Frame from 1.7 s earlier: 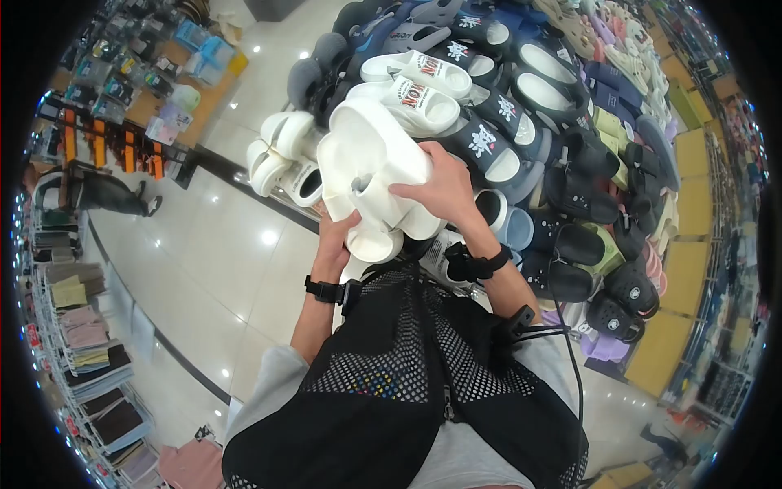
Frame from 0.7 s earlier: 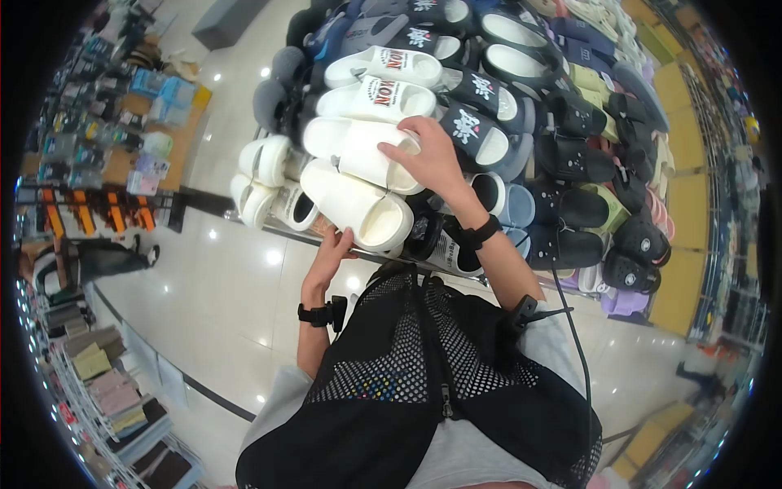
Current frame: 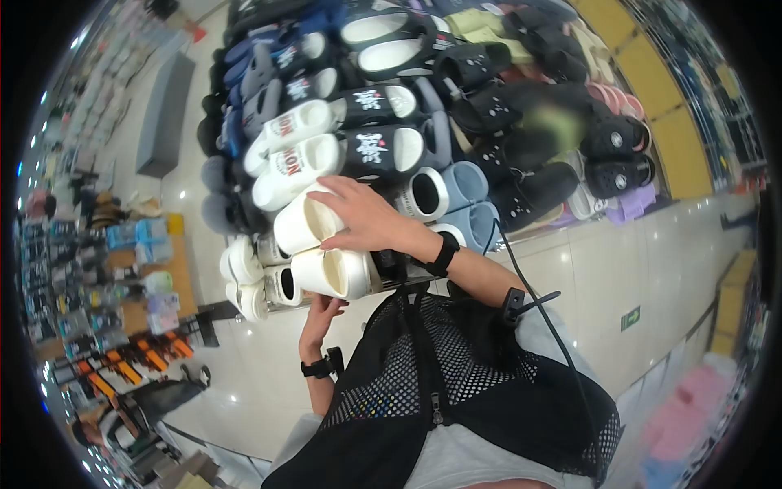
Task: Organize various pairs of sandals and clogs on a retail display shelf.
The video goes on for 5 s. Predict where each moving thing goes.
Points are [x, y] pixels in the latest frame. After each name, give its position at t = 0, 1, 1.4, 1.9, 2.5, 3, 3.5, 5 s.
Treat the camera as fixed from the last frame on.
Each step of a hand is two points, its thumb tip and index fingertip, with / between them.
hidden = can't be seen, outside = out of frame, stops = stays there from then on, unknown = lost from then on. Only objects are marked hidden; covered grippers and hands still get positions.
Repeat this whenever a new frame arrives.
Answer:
pair of black slides with charms: [523, 181] [546, 180] [543, 180] [525, 172] [534, 168] [527, 170] stops
left hand: [337, 292]/[334, 282] [519, 205]/[508, 154] [514, 204]/[507, 157] [514, 200]/[512, 164] [515, 201]/[509, 154] [612, 143]/[588, 117] [595, 145]/[576, 135] [608, 173]/[580, 148]
right hand: [328, 236]/[316, 187] [557, 217]/[584, 191] [570, 210]/[590, 183] [601, 199]/[601, 178] [622, 160]/[631, 137] [627, 151]/[632, 134] [629, 154]/[630, 133] [641, 176]/[645, 157]

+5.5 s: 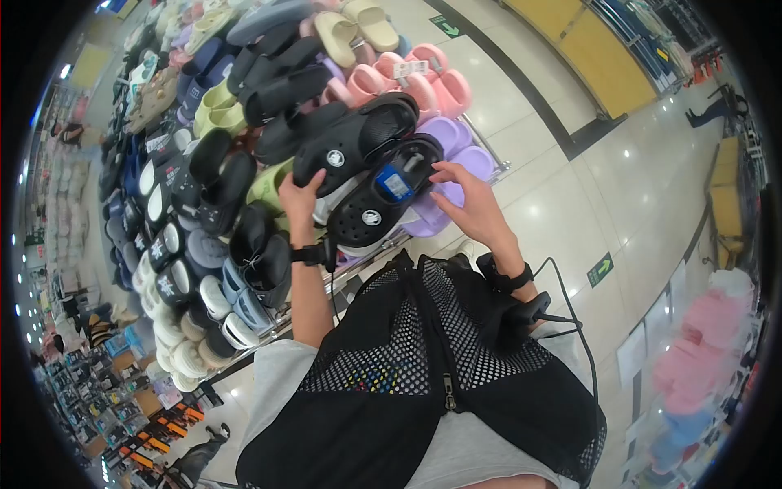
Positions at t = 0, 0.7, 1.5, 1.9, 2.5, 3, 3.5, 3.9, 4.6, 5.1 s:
pair of plain black slides: [296, 130] [296, 130] [296, 130] [296, 130] [296, 130] [296, 130] [296, 130] [290, 121] outside outside
left hand: [327, 166]/[309, 168] [473, 186]/[467, 168] [479, 96]/[460, 78] [466, 80]/[440, 61] [467, 81]/[444, 69] [464, 86]/[436, 73] [393, 45]/[375, 51] [292, 114]/[284, 140] outside outside/[334, 21]
right hand: [435, 193]/[436, 161] [554, 209]/[553, 193] [582, 145]/[580, 134] [544, 91]/[536, 83] [487, 58]/[466, 54] [476, 24]/[464, 23] [441, 14]/[429, 15] outside/[379, 1] outside outside

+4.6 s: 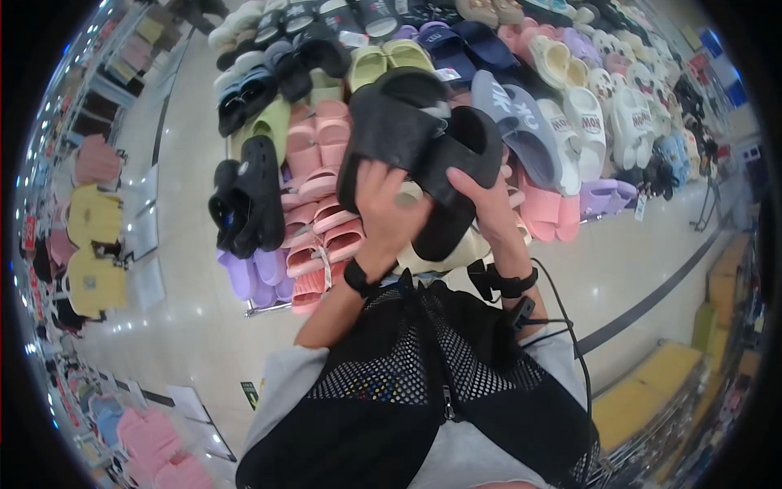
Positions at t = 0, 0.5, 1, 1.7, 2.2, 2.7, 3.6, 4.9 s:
pair of plain black slides: [422, 153] [437, 204] [437, 198] [447, 183] [443, 185] [452, 185] [443, 193] [325, 149]
left hand: [408, 170]/[396, 153] [402, 216]/[393, 190] [411, 202]/[397, 180] [401, 205]/[391, 162] [406, 209]/[383, 151] [451, 217]/[419, 145] [391, 198]/[387, 172] [325, 153]/[318, 157]
right hand: [451, 174]/[479, 129] [483, 195]/[470, 169] [474, 201]/[476, 160] [479, 204]/[484, 153] [484, 203]/[480, 152] [466, 189]/[476, 134] [493, 182]/[482, 152] [427, 211]/[419, 183]

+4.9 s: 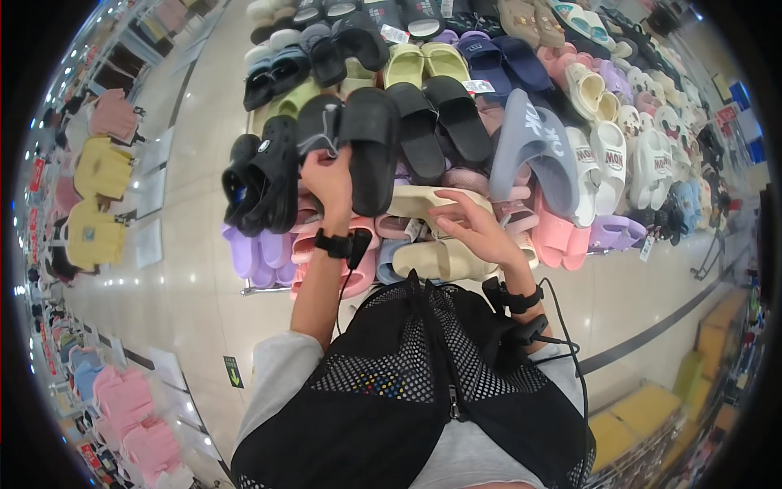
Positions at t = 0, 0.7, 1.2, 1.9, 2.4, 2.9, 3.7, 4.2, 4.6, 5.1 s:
pair of plain black slides: [437, 125] [437, 125] [437, 125] [473, 75] [555, 182] [499, 211] [432, 208] [431, 201] [432, 191] [434, 142]
left hand: [346, 146]/[339, 149] [359, 115]/[347, 118] [395, 112]/[385, 111] [462, 86]/[450, 83] [503, 227]/[506, 214] [468, 224]/[446, 171] [397, 226]/[385, 178] [401, 202]/[387, 161] [382, 190]/[375, 155] [410, 177]/[404, 149]
right hand: [442, 219]/[438, 190] [440, 226]/[438, 207] [453, 229]/[450, 210] [559, 229]/[553, 207] [571, 207]/[578, 178] [526, 246]/[545, 182] [466, 240]/[487, 186] [461, 221]/[479, 178] [470, 202]/[490, 172] [456, 177]/[471, 149]

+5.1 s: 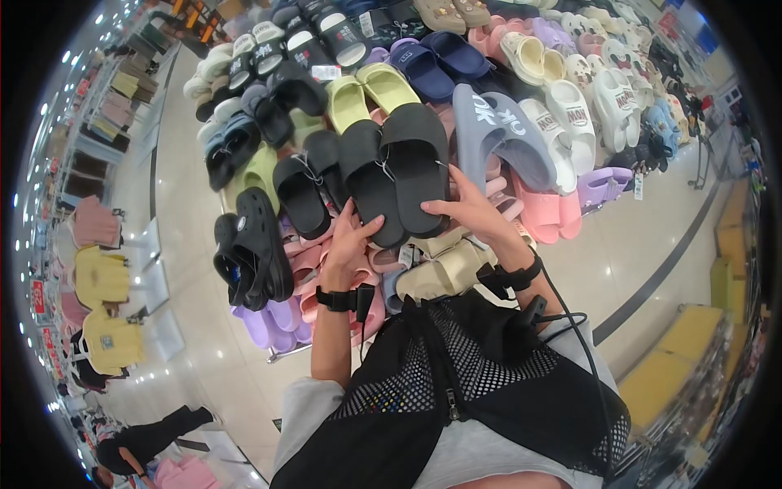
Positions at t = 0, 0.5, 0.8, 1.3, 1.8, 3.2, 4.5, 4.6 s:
pair of plain black slides: [393, 171] [398, 141] [395, 148] stops
left hand: [383, 213]/[370, 186] [383, 168]/[365, 155] [378, 186]/[358, 160] [430, 276]/[424, 244] [435, 281]/[428, 244] [547, 231]/[544, 210] [591, 184]/[594, 160] [592, 190]/[595, 165]
right hand: [424, 201]/[431, 164] [427, 155]/[438, 128] [429, 168]/[430, 149] [480, 254]/[485, 240] [469, 265]/[496, 233] [588, 286]/[589, 275] [618, 179]/[618, 164] [621, 182]/[621, 167]

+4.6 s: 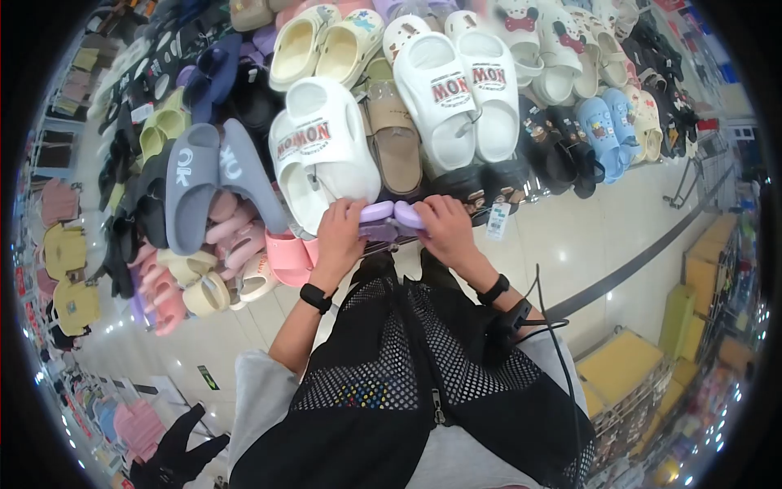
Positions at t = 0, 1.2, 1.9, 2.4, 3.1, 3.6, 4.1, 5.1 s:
pair of purple slides: [391, 219] [407, 223] stops
left hand: [363, 231]/[365, 199] [447, 89]/[419, 82] [429, 99]/[407, 85] [464, 92]/[439, 65] [461, 97]/[439, 71] [442, 103]/[400, 82] [440, 108]/[404, 89] [463, 187]/[463, 168]
right hand: [423, 224]/[418, 204] [499, 73]/[500, 59] [476, 84]/[500, 58] [480, 85]/[494, 58] [481, 85]/[490, 59] [476, 89]/[499, 63] [491, 91]/[502, 74] [512, 182]/[505, 158]

